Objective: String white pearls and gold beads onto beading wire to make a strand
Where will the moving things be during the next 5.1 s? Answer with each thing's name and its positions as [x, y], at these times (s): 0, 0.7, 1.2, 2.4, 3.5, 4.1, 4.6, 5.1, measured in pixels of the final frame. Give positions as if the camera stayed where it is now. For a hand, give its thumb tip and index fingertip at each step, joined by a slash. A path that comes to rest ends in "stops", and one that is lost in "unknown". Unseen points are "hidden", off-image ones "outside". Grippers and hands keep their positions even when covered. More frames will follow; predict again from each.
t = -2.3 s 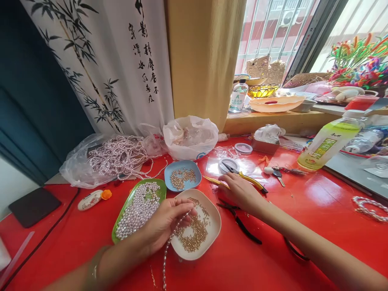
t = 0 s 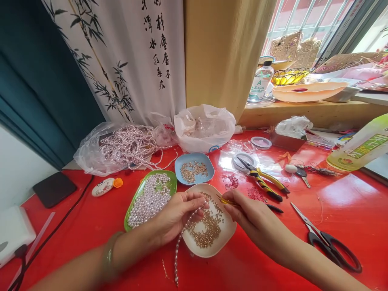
yellow tweezers: [228, 202] [224, 211] [221, 210] [222, 212] [222, 213] [220, 211] [218, 212] [220, 216]
left hand: [207, 200]/[207, 201] [211, 205]/[208, 205] [210, 205]/[209, 207] [212, 208]/[209, 206] [212, 210]/[210, 211] [212, 209]/[211, 211] [211, 208]/[209, 212] [212, 213]/[210, 214]
right hand: [227, 205]/[224, 208] [226, 210]/[221, 213] [224, 211]/[221, 216] [225, 212]/[221, 216] [225, 213]/[222, 220] [224, 212]/[221, 215] [224, 213]/[221, 216] [219, 215]/[224, 227]

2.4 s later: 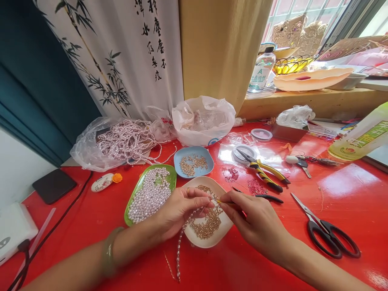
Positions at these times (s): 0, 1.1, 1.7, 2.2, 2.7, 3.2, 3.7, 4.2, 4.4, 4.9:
yellow tweezers: [222, 204] [222, 204] [221, 203] [219, 203] [220, 207] [219, 206] [222, 201] [227, 193] [221, 200] [218, 200]
right hand: [225, 203]/[222, 208] [225, 204]/[223, 211] [225, 203]/[221, 207] [224, 204]/[221, 207] [219, 206]/[225, 218] [220, 205]/[222, 215] [224, 200]/[224, 210] [231, 198]/[226, 196] [229, 203]/[222, 198] [230, 208]/[218, 201]

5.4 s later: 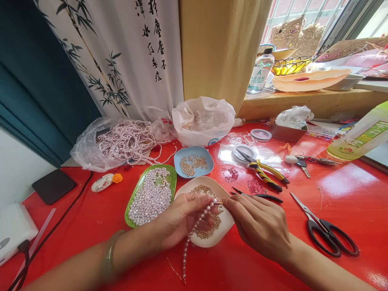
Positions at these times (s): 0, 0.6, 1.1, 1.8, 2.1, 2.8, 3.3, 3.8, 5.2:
pearl and gold bead strand: [190, 235] [187, 238] [187, 231] [188, 238] [188, 238] [190, 239] [186, 241] [186, 247] [184, 245]
yellow tweezers: [221, 203] [230, 187] [236, 176] [255, 194] stops
left hand: [211, 198]/[217, 205] [216, 205]/[215, 208] [211, 197]/[209, 199] [217, 205]/[213, 203] [218, 205]/[214, 203] [216, 203]/[216, 204] [218, 208]/[220, 208] [218, 208]/[219, 205] [218, 217]/[220, 215]
right hand: [236, 206]/[224, 206] [228, 219]/[228, 232] [238, 183]/[239, 186] [222, 213]/[216, 213] [222, 216]/[216, 213] [225, 213]/[220, 216] [222, 217]/[215, 218] [220, 218]/[213, 226] [225, 211]/[229, 220]

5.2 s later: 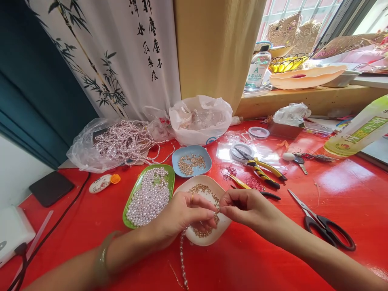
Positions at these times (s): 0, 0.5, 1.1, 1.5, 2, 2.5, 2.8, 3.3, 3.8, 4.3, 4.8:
pearl and gold bead strand: [181, 244] [181, 247] [183, 242] [184, 239] [184, 240] [183, 240] [184, 235] stops
yellow tweezers: [244, 185] [244, 185] [244, 185] [249, 187] [253, 182] stops
black-handled pliers: [262, 195] [262, 195] [262, 195] [262, 195] [256, 201] [256, 186] [245, 201] [240, 219] [241, 221] [243, 222] [250, 199]
left hand: [215, 215]/[218, 214] [217, 219]/[221, 215] [216, 218]/[218, 219] [211, 211]/[213, 212] [209, 211]/[211, 211] [211, 209]/[214, 205] [209, 200]/[211, 196] [209, 200]/[213, 193] [210, 202]/[217, 196] [211, 203]/[216, 197] [209, 200]/[209, 190]
right hand: [222, 209]/[226, 218] [226, 213]/[230, 221] [225, 201]/[233, 210] [250, 190]/[257, 194] [254, 209]/[252, 196] [268, 180]/[245, 184] [254, 197]/[230, 196] [241, 221]/[227, 215] [242, 223]/[231, 234] [242, 225]/[232, 228] [249, 200]/[243, 189]

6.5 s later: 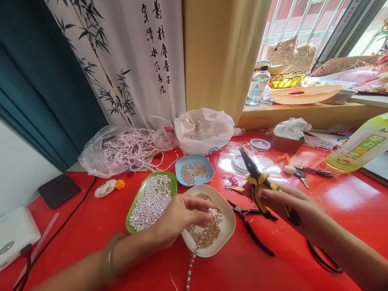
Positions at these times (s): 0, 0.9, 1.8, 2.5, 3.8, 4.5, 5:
yellow and black pliers: [262, 184] [247, 208] [240, 224] [242, 225] [239, 229] [240, 233] [255, 214]
left hand: [215, 217]/[215, 208] [214, 216]/[211, 205] [218, 230]/[221, 218] [222, 236]/[220, 220] [225, 230]/[223, 221] [225, 232]/[224, 224] [221, 224]/[213, 220]
right hand: [263, 189]/[254, 194] [253, 211]/[243, 202] [248, 223]/[236, 218] [252, 222]/[245, 223] [261, 239]/[232, 235] [253, 244]/[242, 250] [253, 230]/[245, 238]

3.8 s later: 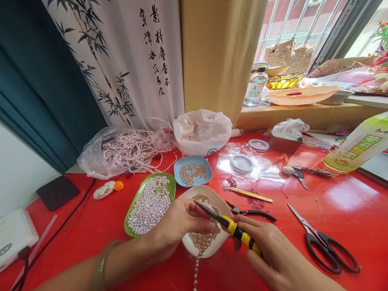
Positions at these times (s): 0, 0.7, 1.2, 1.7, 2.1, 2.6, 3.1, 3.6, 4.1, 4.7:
pearl and gold bead strand: [198, 259] [197, 260] [197, 257] [192, 248] [188, 246] stops
yellow tweezers: [250, 194] [250, 194] [250, 194] [250, 194] [233, 189] [240, 194] [237, 206] [227, 229] [224, 228] [222, 228]
yellow and black pliers: [234, 230] [236, 234] [249, 215] [271, 180] stops
left hand: [221, 230]/[221, 221] [222, 233]/[221, 224] [217, 225]/[210, 221] [212, 215]/[208, 208] [213, 217]/[213, 208] [213, 222]/[215, 210] [213, 217]/[213, 207] [214, 217]/[214, 210] [215, 221]/[217, 212] [215, 222]/[216, 213]
right hand: [258, 239]/[229, 236] [251, 245]/[239, 251] [250, 231]/[242, 238] [269, 185]/[276, 185] [246, 191]/[241, 194] [251, 202]/[250, 196] [249, 214]/[250, 224] [232, 229]/[237, 252] [225, 228]/[242, 255] [226, 228]/[242, 253]

